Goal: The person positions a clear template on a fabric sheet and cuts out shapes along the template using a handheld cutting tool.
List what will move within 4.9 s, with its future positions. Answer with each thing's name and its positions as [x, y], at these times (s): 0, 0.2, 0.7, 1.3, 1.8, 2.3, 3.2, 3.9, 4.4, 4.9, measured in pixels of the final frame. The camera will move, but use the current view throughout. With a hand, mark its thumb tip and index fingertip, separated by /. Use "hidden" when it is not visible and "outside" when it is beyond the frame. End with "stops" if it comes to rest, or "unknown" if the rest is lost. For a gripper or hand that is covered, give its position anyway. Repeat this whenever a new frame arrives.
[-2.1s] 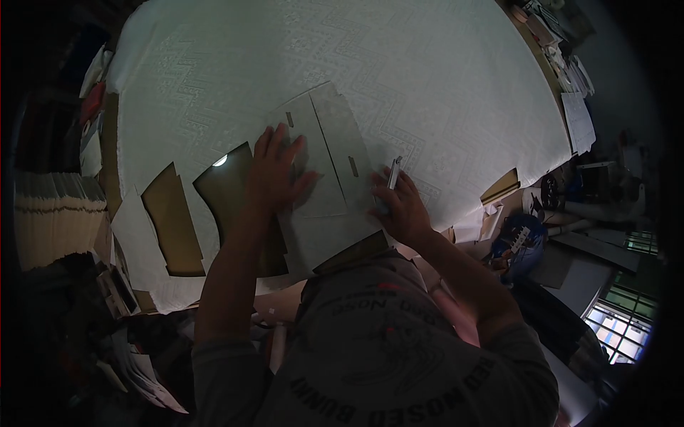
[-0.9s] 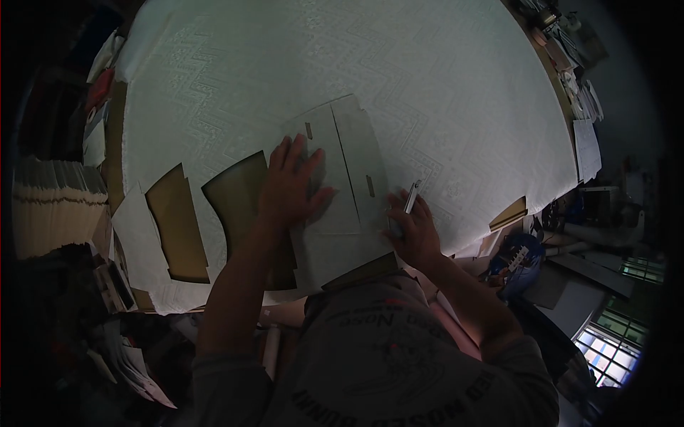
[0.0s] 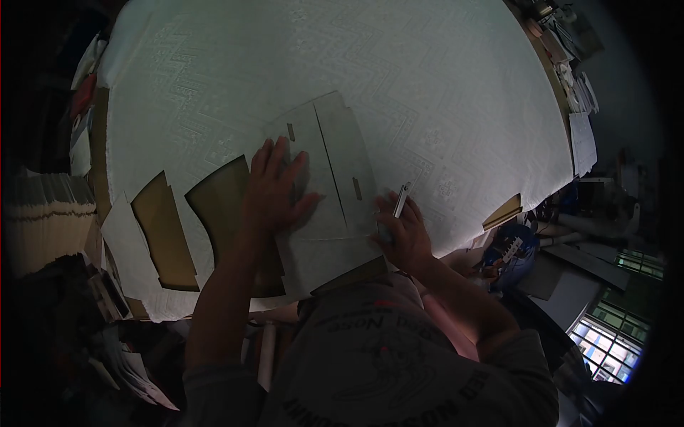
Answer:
metal craft knife: [400, 203] [400, 203] [400, 202] [398, 203] [399, 202] [400, 200] [408, 226] [404, 235] [398, 238] [309, 247]
left hand: [315, 195]/[302, 155] [314, 195]/[301, 154] [314, 195]/[301, 154] [314, 194]/[302, 155] [314, 194]/[301, 155] [319, 183]/[304, 154] [338, 219]/[339, 142] stops
right hand: [373, 237]/[379, 217] [373, 238]/[379, 219] [373, 238]/[379, 218] [373, 238]/[379, 219] [373, 237]/[380, 218] [375, 235]/[379, 217] [389, 256]/[394, 246] [402, 241]/[402, 232] [396, 243]/[395, 238] [316, 255]/[314, 250]

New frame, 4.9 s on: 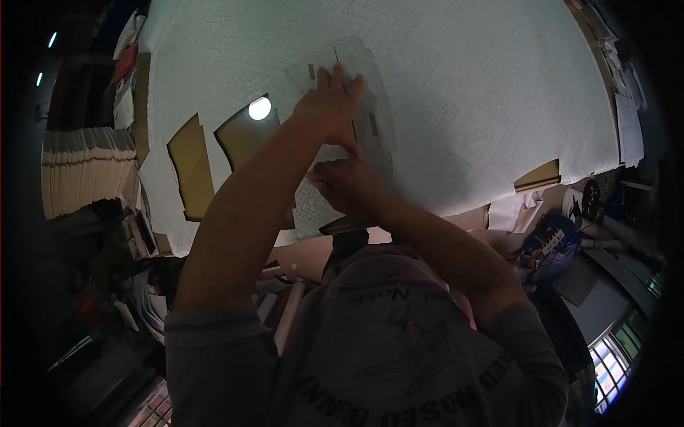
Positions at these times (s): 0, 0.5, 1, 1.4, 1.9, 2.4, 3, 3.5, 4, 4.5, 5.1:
metal craft knife: [317, 176] [408, 198] [402, 189] [400, 179] [429, 157] [422, 144] [425, 148] [415, 159] [412, 162] [383, 57] [386, 33]
right hand: [325, 186]/[322, 180] [398, 201]/[402, 191] [397, 185]/[405, 184] [394, 178]/[402, 176] [420, 160]/[427, 150] [420, 154]/[419, 145] [417, 158]/[420, 149] [407, 157]/[416, 153] [402, 155]/[412, 152] [375, 58]/[384, 56] [384, 39]/[384, 34]

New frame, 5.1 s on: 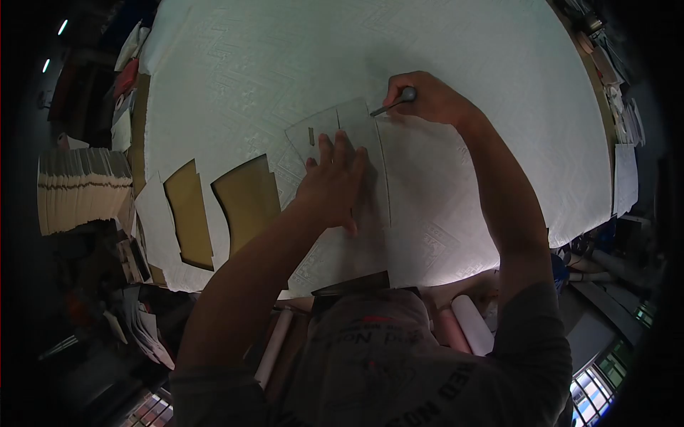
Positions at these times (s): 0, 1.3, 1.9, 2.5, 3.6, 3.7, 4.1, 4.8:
metal craft knife: [393, 104] [376, 107] [324, 93] [289, 109] [278, 151] [283, 160] [288, 215] [457, 186]
left hand: [349, 229]/[358, 149] [349, 232]/[357, 149] [348, 226]/[357, 148] [369, 184]/[360, 151] [370, 179]/[367, 156] [372, 178]/[366, 154] [369, 173]/[365, 151] [351, 220]/[355, 153]
right hand: [391, 110]/[391, 105] [368, 107]/[375, 103] [328, 100]/[324, 95] [291, 118]/[287, 112] [293, 153]/[285, 155] [299, 160]/[291, 161] [297, 222]/[291, 217] [456, 188]/[454, 176]

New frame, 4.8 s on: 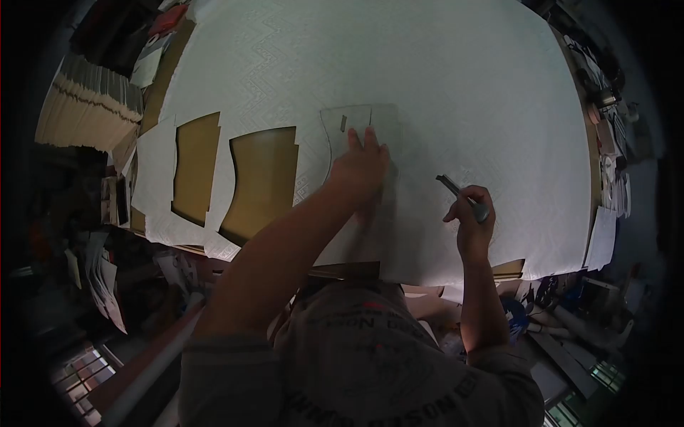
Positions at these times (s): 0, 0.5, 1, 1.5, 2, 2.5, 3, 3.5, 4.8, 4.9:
clear plastic template: [359, 165] [388, 180] [444, 196] [446, 190] [444, 201] stops
metal craft knife: [461, 195] [443, 223] [478, 230] [461, 231] [447, 259] [468, 293] [508, 264] [515, 241] [486, 243] [486, 242]
white cut fabric panel: hidden hidden [361, 185] [350, 167] [162, 178] [165, 161] stops
left hand: [359, 206]/[379, 149] [380, 227]/[375, 179] [362, 196]/[329, 165] [331, 160]/[318, 156] [164, 171]/[143, 158] [288, 206]/[281, 174] [426, 222]/[433, 191] [434, 213]/[440, 184] [430, 212]/[437, 179] [429, 212]/[436, 178]
right hand: [460, 197]/[459, 187] [418, 241]/[427, 227] [451, 244]/[462, 234] [429, 243]/[441, 229] [421, 269]/[430, 257] [445, 299]/[456, 291] [487, 277]/[494, 268] [496, 258]/[505, 250] [459, 267]/[474, 252] [460, 267]/[474, 252]

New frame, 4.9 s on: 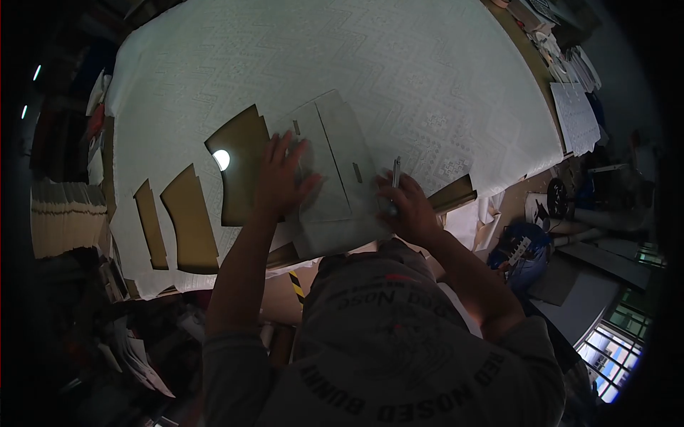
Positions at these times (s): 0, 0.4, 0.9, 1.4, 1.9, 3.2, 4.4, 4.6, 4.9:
metal craft knife: [395, 177] [403, 173] [417, 164] [402, 172] [394, 175] [400, 173] stops
right hand: [382, 216]/[381, 193] [397, 208]/[391, 189] [413, 194]/[403, 177] [384, 212]/[388, 188] [376, 218]/[379, 192] [386, 213]/[386, 190] stops

